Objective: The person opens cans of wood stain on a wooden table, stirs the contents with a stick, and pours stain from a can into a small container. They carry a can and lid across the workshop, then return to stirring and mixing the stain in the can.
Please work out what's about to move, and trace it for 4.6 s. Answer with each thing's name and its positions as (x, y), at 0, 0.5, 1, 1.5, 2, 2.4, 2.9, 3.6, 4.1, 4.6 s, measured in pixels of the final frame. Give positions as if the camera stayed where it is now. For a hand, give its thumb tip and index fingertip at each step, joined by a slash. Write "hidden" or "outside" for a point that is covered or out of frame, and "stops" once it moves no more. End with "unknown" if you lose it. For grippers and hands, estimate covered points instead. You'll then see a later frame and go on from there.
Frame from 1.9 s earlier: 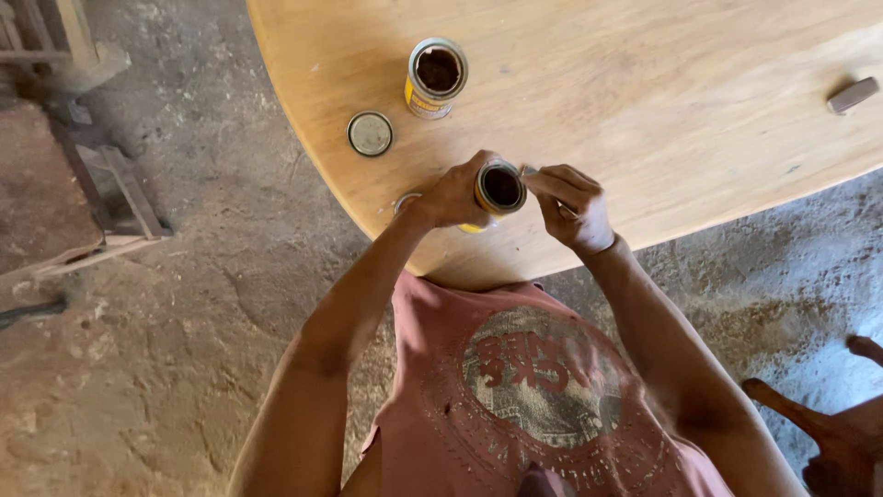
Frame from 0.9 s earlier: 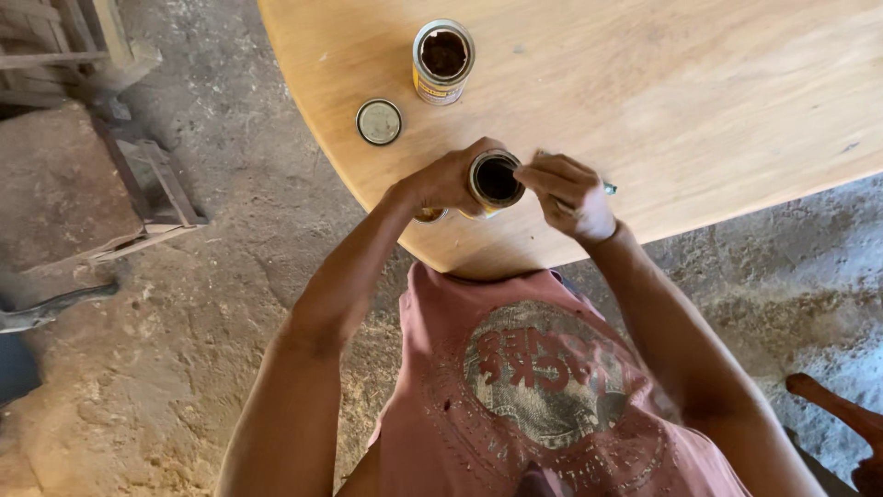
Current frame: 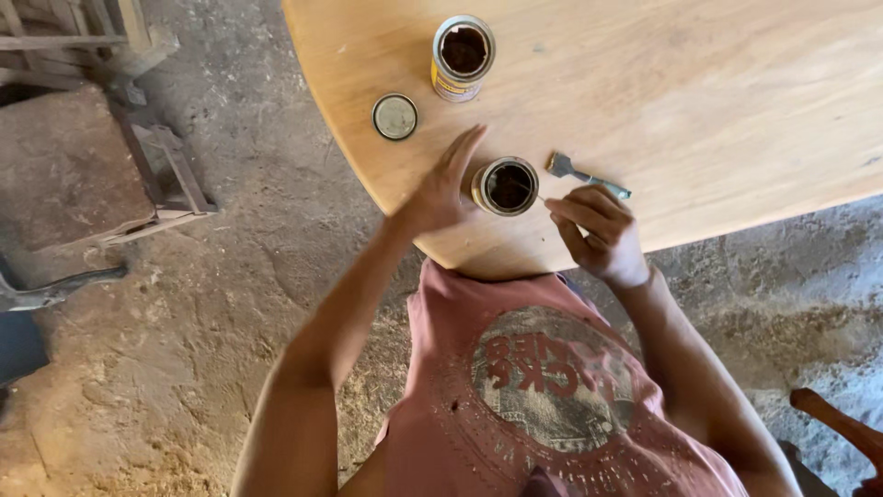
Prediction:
small open can of dark stain: (504, 188) (526, 162) (525, 156) (512, 158) (508, 163) (502, 150) (498, 156) (489, 166) (525, 161) (523, 163)
thin metal stirring stick: (541, 197) (553, 169) (550, 160) (527, 169) (529, 174) (527, 152) (535, 164) (535, 183) (540, 175) (537, 175)
left hand: (483, 216)/(482, 131) (529, 188)/(512, 130) (524, 180)/(511, 121) (512, 183)/(508, 124) (503, 191)/(515, 136) (504, 181)/(503, 123) (493, 192)/(503, 124) (513, 211)/(458, 138) (533, 184)/(511, 126) (531, 175)/(508, 122)
right hand: (555, 211)/(551, 202) (564, 192)/(557, 176) (561, 173)/(547, 161) (538, 174)/(529, 166) (524, 171)/(511, 170) (532, 160)/(522, 152) (544, 174)/(529, 165) (548, 199)/(550, 189) (548, 178)/(540, 170) (545, 176)/(532, 168)

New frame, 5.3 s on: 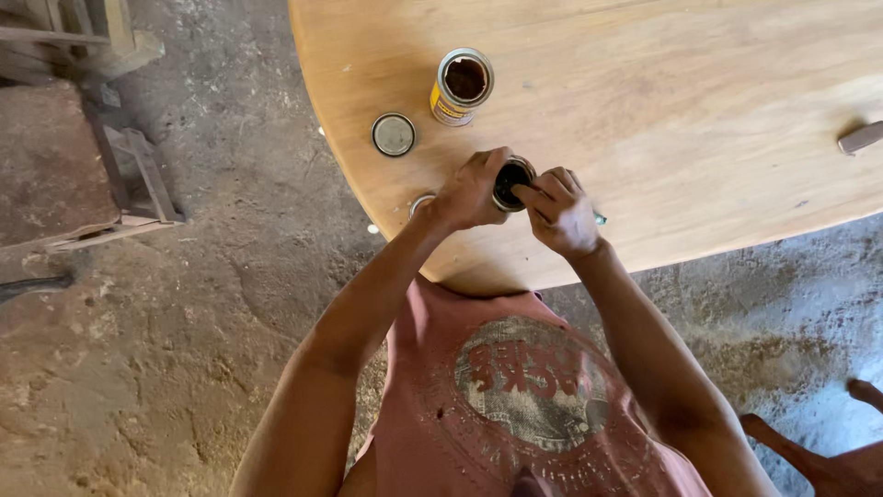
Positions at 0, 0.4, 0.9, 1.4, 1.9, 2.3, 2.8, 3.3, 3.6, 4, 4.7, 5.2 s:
small open can of dark stain: (510, 186) (496, 176) (491, 184) (487, 184) (492, 179) (516, 199) (519, 203) (519, 201) (525, 202) (516, 206) (502, 219) (516, 221)
thin metal stirring stick: (519, 184) (516, 174) (517, 182) (517, 191) (551, 202) (610, 210) (570, 203) (555, 194) (574, 199) (551, 220) (547, 214) (558, 223)
left hand: (510, 206)/(507, 153) (494, 202)/(499, 143) (490, 205)/(497, 155) (484, 211)/(498, 156) (507, 222)/(477, 144) (525, 220)/(506, 171) (523, 224)/(509, 175) (525, 227)/(516, 176) (524, 227)/(513, 178) (512, 236)/(517, 180) (496, 247)/(502, 189) (514, 242)/(511, 191)
right hand: (533, 196)/(519, 188) (528, 183)/(513, 174) (511, 199)/(496, 189) (511, 186)/(501, 177) (562, 210)/(561, 198) (620, 217)/(625, 207) (571, 210)/(569, 201) (555, 200)/(551, 195) (564, 209)/(566, 208) (538, 212)/(533, 207) (546, 221)/(548, 215) (559, 224)/(559, 220)

